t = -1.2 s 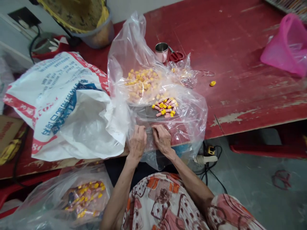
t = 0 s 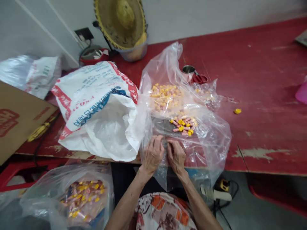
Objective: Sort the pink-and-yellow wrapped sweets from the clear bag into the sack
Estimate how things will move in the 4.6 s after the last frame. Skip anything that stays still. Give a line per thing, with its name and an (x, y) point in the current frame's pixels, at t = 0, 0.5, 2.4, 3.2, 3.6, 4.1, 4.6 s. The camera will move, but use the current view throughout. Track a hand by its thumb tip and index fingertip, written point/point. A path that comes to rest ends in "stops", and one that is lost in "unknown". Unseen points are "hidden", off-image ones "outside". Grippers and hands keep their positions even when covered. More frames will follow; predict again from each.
pink-and-yellow sweet: hidden hidden (164, 138) (162, 140) (163, 139) (157, 140) (153, 140)
left hand: (158, 144)/(163, 138) (159, 145)/(163, 141) (123, 135)/(123, 130) (130, 121)/(131, 114) (121, 128)/(124, 127) (123, 124)/(125, 120) (127, 141)/(130, 136)
right hand: (169, 144)/(165, 142) (175, 133)/(173, 127) (161, 140)/(165, 139) (160, 141)/(163, 140) (160, 141)/(163, 140) (155, 142)/(157, 141) (154, 138)/(155, 142)

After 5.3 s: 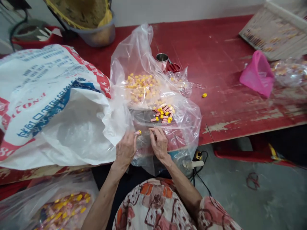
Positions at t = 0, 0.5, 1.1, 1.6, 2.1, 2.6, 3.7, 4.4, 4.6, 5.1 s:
pink-and-yellow sweet: (138, 133) (140, 132) (143, 131) (143, 128) (142, 141) (141, 141) hidden hidden hidden hidden
pink-and-yellow sweet: hidden hidden hidden hidden (157, 123) (143, 131) (145, 131) (146, 132) stops
left hand: (134, 135)/(136, 134) (141, 130)/(141, 131) (143, 129)/(142, 128) (142, 129)/(142, 128) (142, 128)/(141, 128) (142, 131)/(138, 131) (140, 130)/(138, 131) (143, 132)/(141, 133) (142, 130)/(139, 132) (145, 133)/(146, 135)
right hand: (152, 131)/(147, 130) (153, 129)/(148, 128) (152, 130)/(147, 129) (155, 122)/(150, 117) (155, 121)/(153, 118) (145, 132)/(141, 129) (146, 132)/(141, 129) (147, 132)/(142, 130) stops

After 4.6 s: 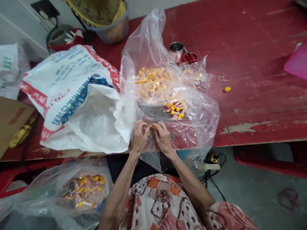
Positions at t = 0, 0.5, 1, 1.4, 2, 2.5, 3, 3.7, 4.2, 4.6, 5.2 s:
pink-and-yellow sweet: (153, 127) (153, 128) (153, 129) (153, 129) (153, 129) (153, 129) (141, 133) hidden hidden hidden hidden
left hand: (149, 124)/(147, 127) (153, 128)/(154, 130) (148, 130)/(149, 131) (146, 132)/(145, 131) (151, 132)/(152, 132) (151, 131)/(151, 131) (134, 126)/(138, 127) (151, 134)/(152, 130) (150, 133)/(151, 129) (147, 131)/(147, 132) (145, 128)/(146, 128)
right hand: (155, 127)/(150, 125) (156, 129)/(151, 126) (151, 130)/(151, 127) (151, 131)/(151, 129) (152, 130)/(151, 128) (152, 129)/(151, 127) (153, 127)/(149, 125) (154, 128)/(150, 126) (150, 130)/(154, 125) (145, 136)/(150, 133) (147, 134)/(150, 132)

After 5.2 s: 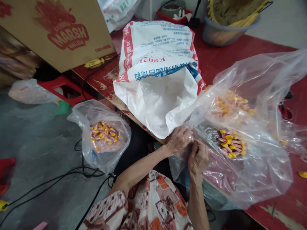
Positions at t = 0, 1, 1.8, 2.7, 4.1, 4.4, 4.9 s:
left hand: (193, 135)/(192, 136) (200, 141)/(200, 140) (183, 122)/(178, 126) (157, 113)/(161, 114) unknown
right hand: (196, 143)/(192, 141) (199, 145)/(195, 143) (200, 144)/(195, 141) (196, 144)/(192, 141) (197, 144)/(192, 139) (200, 143)/(197, 138) (201, 142)/(196, 135)

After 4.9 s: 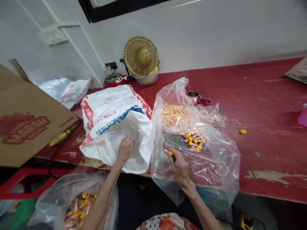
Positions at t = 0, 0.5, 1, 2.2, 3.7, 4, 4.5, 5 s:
pink-and-yellow sweet: hidden hidden hidden hidden (175, 151) (175, 151) (169, 156) (169, 154)
small clear plastic tubes: hidden (129, 143) (159, 151) hidden (162, 151) hidden hidden hidden
left hand: (132, 142)/(133, 137) (133, 139)/(130, 135) (164, 150)/(160, 150) (176, 158)/(176, 159) (168, 152)/(166, 150) (169, 156)/(170, 157) (167, 159)/(169, 160) (166, 159)/(168, 160)
right hand: (170, 155)/(166, 151) (171, 153)/(167, 149) (168, 155)/(166, 154) (193, 149)/(187, 143) (175, 150)/(174, 153) (175, 150)/(174, 153) (172, 154)/(169, 157) (170, 155)/(168, 157)

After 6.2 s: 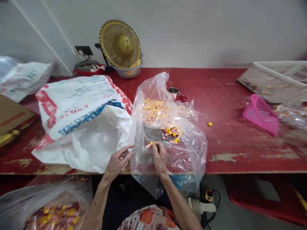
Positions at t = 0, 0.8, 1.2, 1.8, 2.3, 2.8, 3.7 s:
pink-and-yellow sweet: (150, 145) (146, 150) (151, 152) hidden hidden hidden hidden
pink-and-yellow sweet: hidden hidden (167, 135) (153, 143) (150, 146) (152, 147) (150, 149)
small clear plastic tubes: (124, 155) (139, 153) (146, 151) (146, 153) (145, 155) (144, 158) (141, 158)
left hand: (134, 152)/(133, 147) (144, 148)/(142, 148) (152, 147)/(150, 149) (148, 148)/(148, 149) (148, 151)/(149, 150) (148, 154)/(150, 156) (147, 151)/(149, 151)
right hand: (153, 142)/(150, 147) (168, 134)/(164, 131) (169, 134)/(167, 128) (155, 145)/(151, 142) (151, 148)/(147, 146) (152, 148)/(148, 145) (152, 150)/(149, 147)

